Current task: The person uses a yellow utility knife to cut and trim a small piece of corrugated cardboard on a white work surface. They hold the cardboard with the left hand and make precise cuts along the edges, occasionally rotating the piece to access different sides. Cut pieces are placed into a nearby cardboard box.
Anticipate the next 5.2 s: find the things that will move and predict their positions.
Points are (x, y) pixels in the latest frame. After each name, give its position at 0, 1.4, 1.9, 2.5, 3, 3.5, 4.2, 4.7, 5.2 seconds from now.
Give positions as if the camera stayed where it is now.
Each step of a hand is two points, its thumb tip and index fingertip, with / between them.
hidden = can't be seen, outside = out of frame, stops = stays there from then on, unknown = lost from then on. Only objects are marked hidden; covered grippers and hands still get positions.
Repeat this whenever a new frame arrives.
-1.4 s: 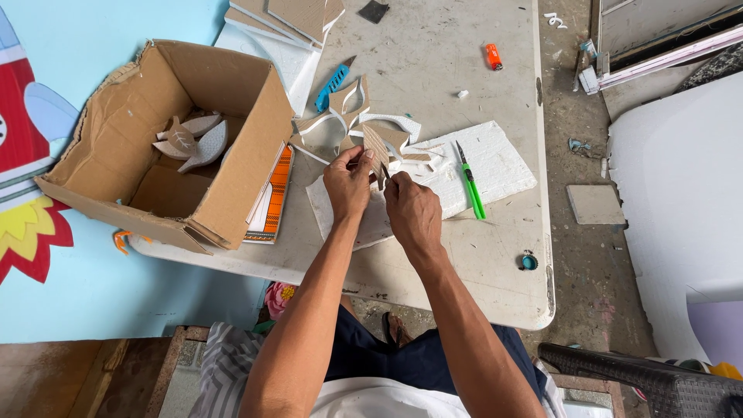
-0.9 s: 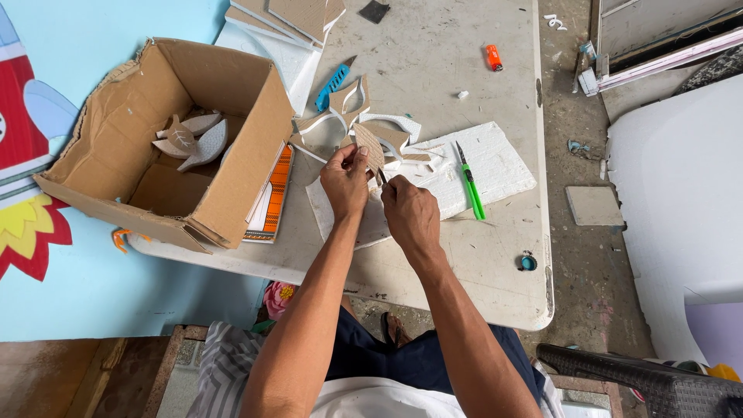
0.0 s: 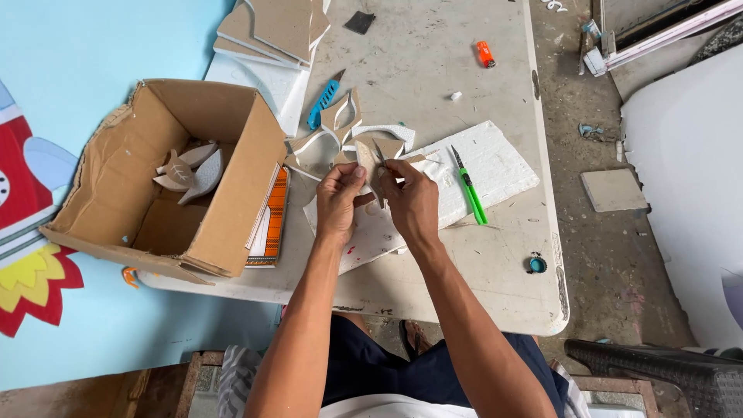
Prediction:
yellow utility knife: (387, 170) (372, 195) (371, 195) (372, 197) (373, 199) (371, 199) (372, 202) stops
left hand: (363, 166)/(363, 166) (348, 166)/(350, 151) (348, 167)/(350, 152) stops
right hand: (387, 175)/(384, 167) (377, 206)/(373, 175) (377, 209)/(370, 176) (380, 211)/(371, 179) (381, 212)/(373, 179) (379, 211)/(372, 179) (381, 222)/(377, 186) (380, 229)/(377, 192) (378, 234)/(379, 198)

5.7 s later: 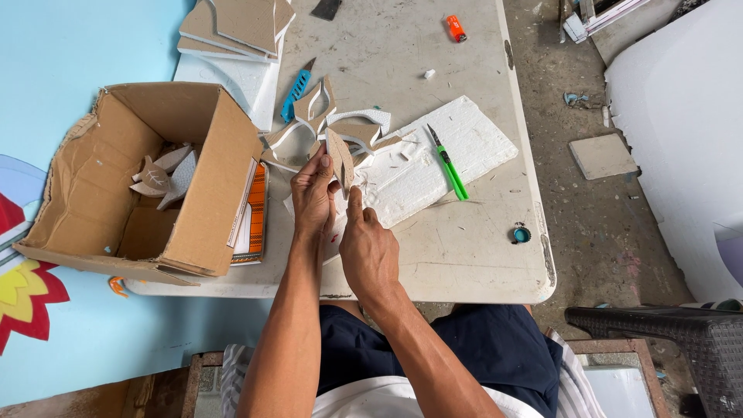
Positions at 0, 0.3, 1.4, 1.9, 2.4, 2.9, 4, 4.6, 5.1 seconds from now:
leaf-shaped cardboard piece: (339, 158) (338, 159) (345, 161) (349, 162) (345, 160) (371, 158) (344, 152) stops
yellow utility knife: (348, 196) (349, 199) (382, 174) (372, 163) (395, 172) (401, 135) (373, 195) stops
left hand: (328, 157)/(326, 141) (328, 157)/(325, 141) (333, 157)/(334, 144) (339, 155)/(342, 144) (334, 152)/(341, 141) (365, 169)/(357, 144) (342, 157)/(344, 160) stops
right hand: (357, 226)/(356, 190) (356, 229)/(357, 195) (375, 180)/(383, 171) (353, 178)/(362, 171) (377, 175)/(381, 175) (383, 147)/(387, 141) (365, 187)/(362, 197) stops

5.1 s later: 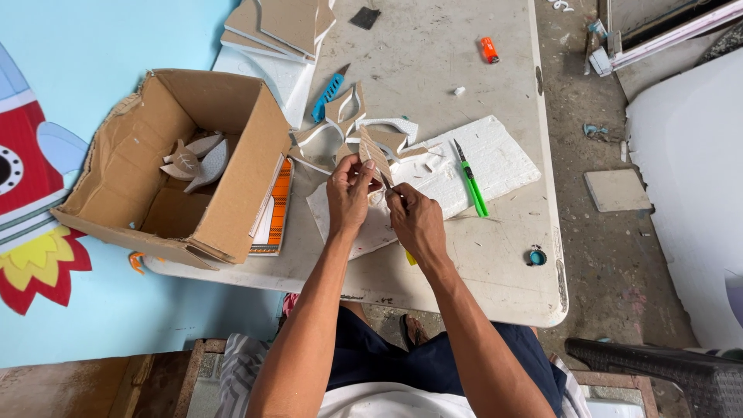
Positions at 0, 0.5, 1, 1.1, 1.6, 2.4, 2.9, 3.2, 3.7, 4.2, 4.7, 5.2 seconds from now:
leaf-shaped cardboard piece: (373, 153) (371, 152) (370, 155) (370, 155) (371, 154) (371, 157) (382, 160) (380, 162) (387, 167) stops
yellow utility knife: (396, 200) (395, 199) (395, 198) (392, 198) (384, 191) (406, 194) (397, 209) (396, 206) (395, 208) (395, 209) (393, 210) (396, 215)
left hand: (370, 162)/(371, 162) (367, 161)/(368, 162) (367, 160)/(366, 162) (367, 161)/(366, 162) (369, 162)/(368, 164) (368, 160)/(365, 157) (377, 165)/(379, 162) (373, 166)/(375, 162) (381, 170)/(382, 161) stops
right hand: (392, 195)/(389, 206) (391, 194)/(389, 206) (394, 196)/(391, 202) (392, 196)/(391, 204) (385, 198)/(390, 209) (405, 199)/(403, 205) (394, 206)/(392, 212) (395, 201)/(392, 210) (396, 208)/(393, 217) (397, 210)/(395, 220) (393, 209)/(391, 218) (396, 217)/(393, 225)

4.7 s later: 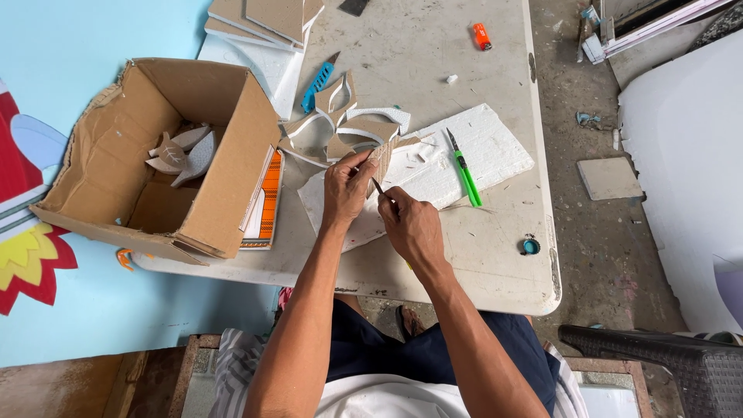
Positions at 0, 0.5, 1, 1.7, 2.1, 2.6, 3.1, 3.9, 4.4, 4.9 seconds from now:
yellow utility knife: (387, 201) (390, 207) (383, 198) (379, 198) (382, 197) (402, 184) (418, 185) (393, 185) stops
left hand: (375, 161)/(375, 150) (376, 162)/(374, 151) (373, 161)/(368, 152) (371, 160)/(368, 152) (374, 161)/(370, 154) (369, 159)/(366, 151) (369, 161)/(364, 139) (375, 160)/(373, 149) stops
right hand: (386, 201)/(385, 209) (390, 208)/(387, 217) (388, 207)/(391, 218) (383, 208)/(387, 218) (388, 208)/(394, 214) (377, 182)/(386, 185) (412, 185)/(404, 183) (395, 182)/(392, 199) (398, 185)/(395, 202) (392, 187)/(392, 206)

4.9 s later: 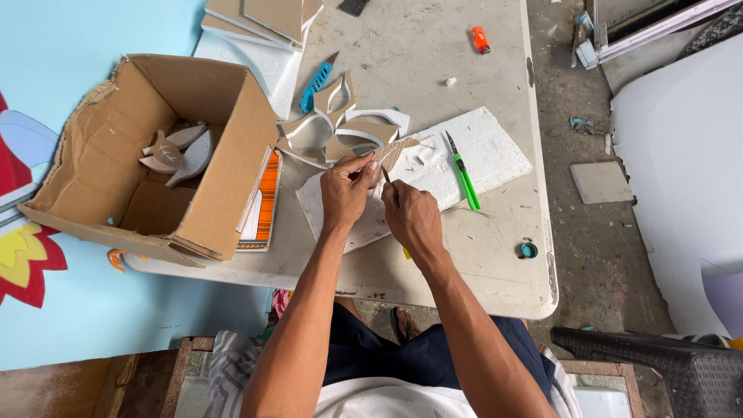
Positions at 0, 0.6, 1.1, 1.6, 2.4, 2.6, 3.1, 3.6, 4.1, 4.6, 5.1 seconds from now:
yellow utility knife: (391, 188) (388, 182) (380, 181) (376, 182) (404, 178) (399, 174) (402, 177) (394, 181) (394, 180) (393, 179) (394, 186)
left hand: (375, 165)/(373, 153) (372, 164)/(368, 151) (374, 164)/(370, 153) (374, 165)/(372, 154) (370, 164)/(368, 153) (372, 165)/(371, 155) (359, 162)/(362, 149) (365, 164)/(369, 150) stops
right hand: (393, 190)/(392, 209) (389, 188)/(393, 205) (385, 196)/(390, 200) (388, 197)/(387, 198) (401, 181)/(402, 185) (382, 176)/(391, 177) (402, 171)/(390, 186) (393, 176)/(384, 187) (393, 179)/(391, 194) (394, 178)/(393, 196) (396, 185)/(390, 198)

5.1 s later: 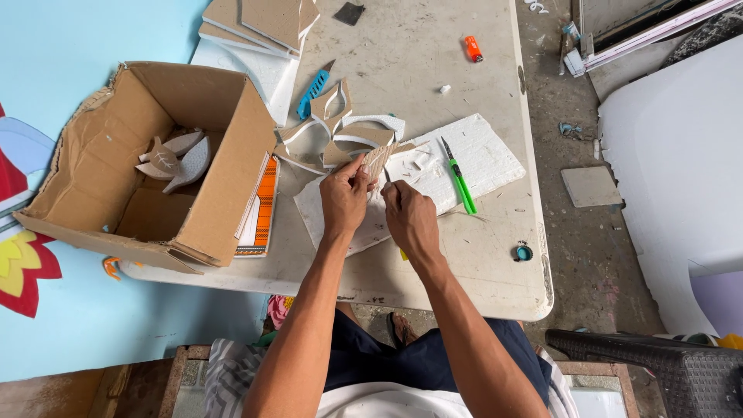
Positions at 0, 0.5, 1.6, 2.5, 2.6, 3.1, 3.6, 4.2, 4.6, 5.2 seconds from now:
yellow utility knife: (391, 190) (375, 178) (373, 181) (390, 188) (385, 189) (383, 189) (381, 194) (373, 181) (370, 185) (412, 176)
right hand: (394, 189)/(387, 202) (377, 189)/(381, 199) (376, 192)/(382, 203) (389, 187)/(384, 197) (388, 186)/(381, 198) (384, 189)/(385, 206) (379, 193)/(379, 210) (372, 190)/(378, 206) (372, 202)/(376, 208) (392, 161)/(394, 169)

